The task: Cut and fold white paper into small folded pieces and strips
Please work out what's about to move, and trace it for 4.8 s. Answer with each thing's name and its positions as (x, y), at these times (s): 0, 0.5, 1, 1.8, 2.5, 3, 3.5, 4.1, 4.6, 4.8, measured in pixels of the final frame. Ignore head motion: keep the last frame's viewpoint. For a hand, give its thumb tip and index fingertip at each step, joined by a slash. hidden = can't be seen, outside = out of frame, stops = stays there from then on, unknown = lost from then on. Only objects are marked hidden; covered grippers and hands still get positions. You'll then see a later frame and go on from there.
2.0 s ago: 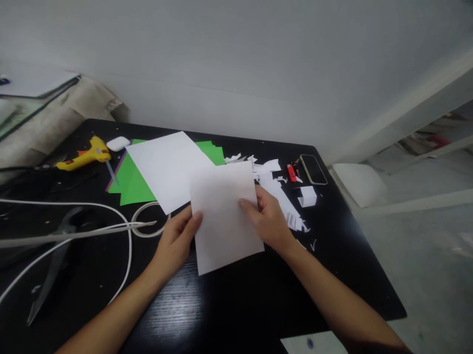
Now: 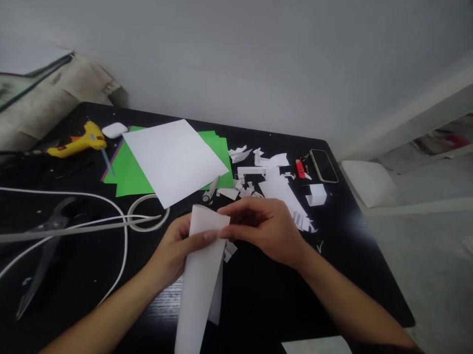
left hand: (217, 231)/(219, 226) (218, 237)/(219, 235) (219, 237)/(215, 236) (217, 240)/(216, 238) (218, 241)/(212, 240) (220, 241)/(214, 241) (219, 239)/(212, 238) (220, 231)/(208, 233) (211, 209)/(204, 217) (210, 210)/(201, 218)
right hand: (218, 238)/(219, 216) (217, 248)/(217, 223) (216, 257)/(215, 232) (220, 254)/(219, 228) (220, 254)/(221, 234) (220, 255)/(222, 235) (220, 253)/(221, 232) (218, 241)/(227, 244) (226, 234)/(233, 239) (228, 230)/(233, 238)

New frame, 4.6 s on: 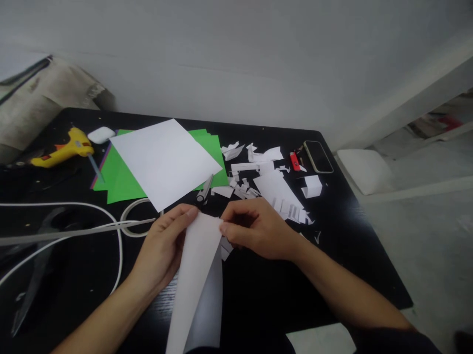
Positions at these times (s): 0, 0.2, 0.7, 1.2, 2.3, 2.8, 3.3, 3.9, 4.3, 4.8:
white paper sheet: (194, 282) (199, 279) (205, 274) (210, 275) (204, 282) (201, 286) (198, 288) (199, 288) (189, 297) (194, 297)
left hand: (202, 209)/(198, 218) (202, 211)/(194, 219) (200, 211)/(194, 220) (195, 217)/(193, 221) (202, 224)/(198, 231) (209, 228)/(204, 234) (210, 233)/(207, 240) (212, 237)/(207, 241) (209, 236)/(208, 242) (209, 233)/(209, 241)
right hand: (219, 234)/(226, 238) (221, 230)/(227, 237) (224, 221)/(228, 229) (220, 222)/(220, 225) (214, 230)/(216, 230) (213, 241)/(210, 226) (214, 250)/(211, 231) (214, 251)/(212, 236) (213, 247)/(211, 234) (213, 244)/(210, 235)

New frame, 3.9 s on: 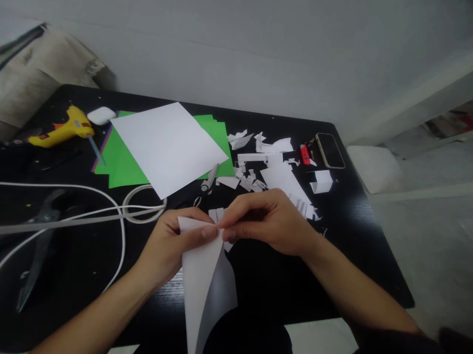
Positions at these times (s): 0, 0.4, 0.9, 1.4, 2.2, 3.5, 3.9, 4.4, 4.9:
white paper sheet: (205, 281) (194, 289) (199, 290) (207, 281) (208, 269) (249, 182) (248, 239) (241, 262) (249, 265)
left hand: (217, 228)/(212, 232) (215, 227)/(212, 233) (215, 224)/(214, 232) (218, 221)/(208, 228) (211, 202)/(210, 213) (214, 210)/(212, 214) (219, 216)/(214, 222) (218, 223)/(212, 207) (219, 226)/(218, 210)
right hand: (222, 244)/(219, 227) (222, 240)/(218, 226) (221, 237)/(217, 226) (220, 235)/(216, 219) (225, 212)/(236, 222) (299, 149)/(297, 152) (250, 214)/(243, 191) (221, 220)/(226, 205) (221, 222)/(225, 206)

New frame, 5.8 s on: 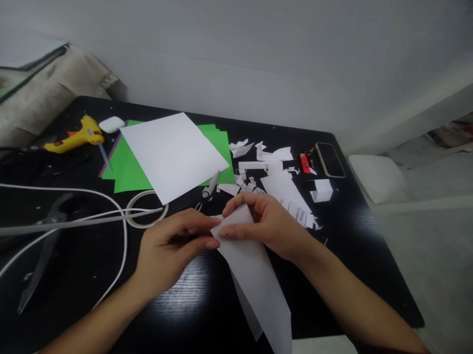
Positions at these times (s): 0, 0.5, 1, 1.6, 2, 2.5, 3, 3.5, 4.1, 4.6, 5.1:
white paper sheet: (253, 276) (253, 274) (251, 276) (250, 271) (247, 270) (243, 268) (245, 270) (250, 271) (251, 259) (247, 249) (245, 253)
left hand: (219, 238)/(219, 220) (215, 237)/(216, 222) (216, 234)/(216, 222) (216, 232)/(216, 215) (214, 223)/(213, 234) (207, 215)/(207, 230) (206, 213)/(205, 229) (207, 214)/(207, 228) (204, 210)/(203, 224) (200, 208)/(198, 223) (204, 217)/(208, 219)
right hand: (220, 237)/(223, 218) (220, 236)/(224, 217) (220, 235)/(224, 215) (219, 231)/(226, 213) (216, 229)/(224, 213) (231, 205)/(234, 201) (230, 199)/(230, 203) (229, 200)/(230, 205) (229, 203)/(230, 207) (229, 201)/(233, 212) (223, 213)/(226, 219)

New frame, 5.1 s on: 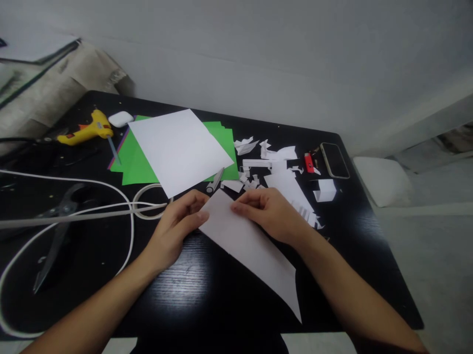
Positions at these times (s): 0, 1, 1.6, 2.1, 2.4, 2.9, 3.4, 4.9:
white paper sheet: (248, 246) (239, 223) (238, 216) (237, 215) (231, 207) (224, 205) (217, 197) (193, 181)
left hand: (209, 210)/(213, 212) (203, 191)/(205, 204) (224, 213)/(218, 231) (219, 213)/(212, 231) (211, 208)/(206, 226) (217, 211)/(211, 234) (211, 206)/(207, 227) (219, 208)/(219, 225)
right hand: (228, 207)/(230, 214) (235, 201)/(236, 210) (234, 195)/(235, 203) (231, 200)/(237, 209) (235, 194)/(240, 208) (236, 196)/(238, 204) (239, 193)/(241, 201) (233, 195)/(233, 201)

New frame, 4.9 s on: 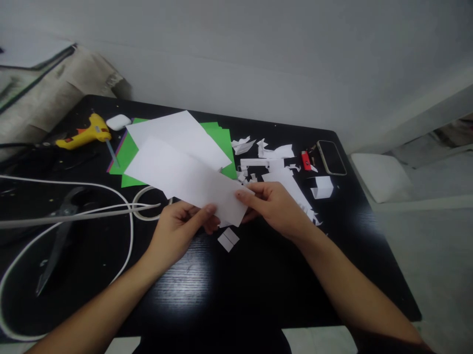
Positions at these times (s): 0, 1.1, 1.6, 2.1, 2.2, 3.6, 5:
white paper sheet: (190, 181) (194, 182) (194, 183) (190, 179) (194, 181) (237, 225) (229, 245)
left hand: (217, 208)/(217, 224) (218, 209)/(221, 226) (218, 209)/(220, 226) (215, 206)/(216, 223) (217, 209)/(218, 226) (236, 250)/(232, 264) (214, 212)/(208, 236)
right hand: (229, 194)/(230, 200) (231, 194)/(233, 199) (232, 192)/(237, 200) (236, 193)/(240, 198) (235, 196)/(239, 198) (234, 200)/(243, 208) (283, 155)/(262, 165)

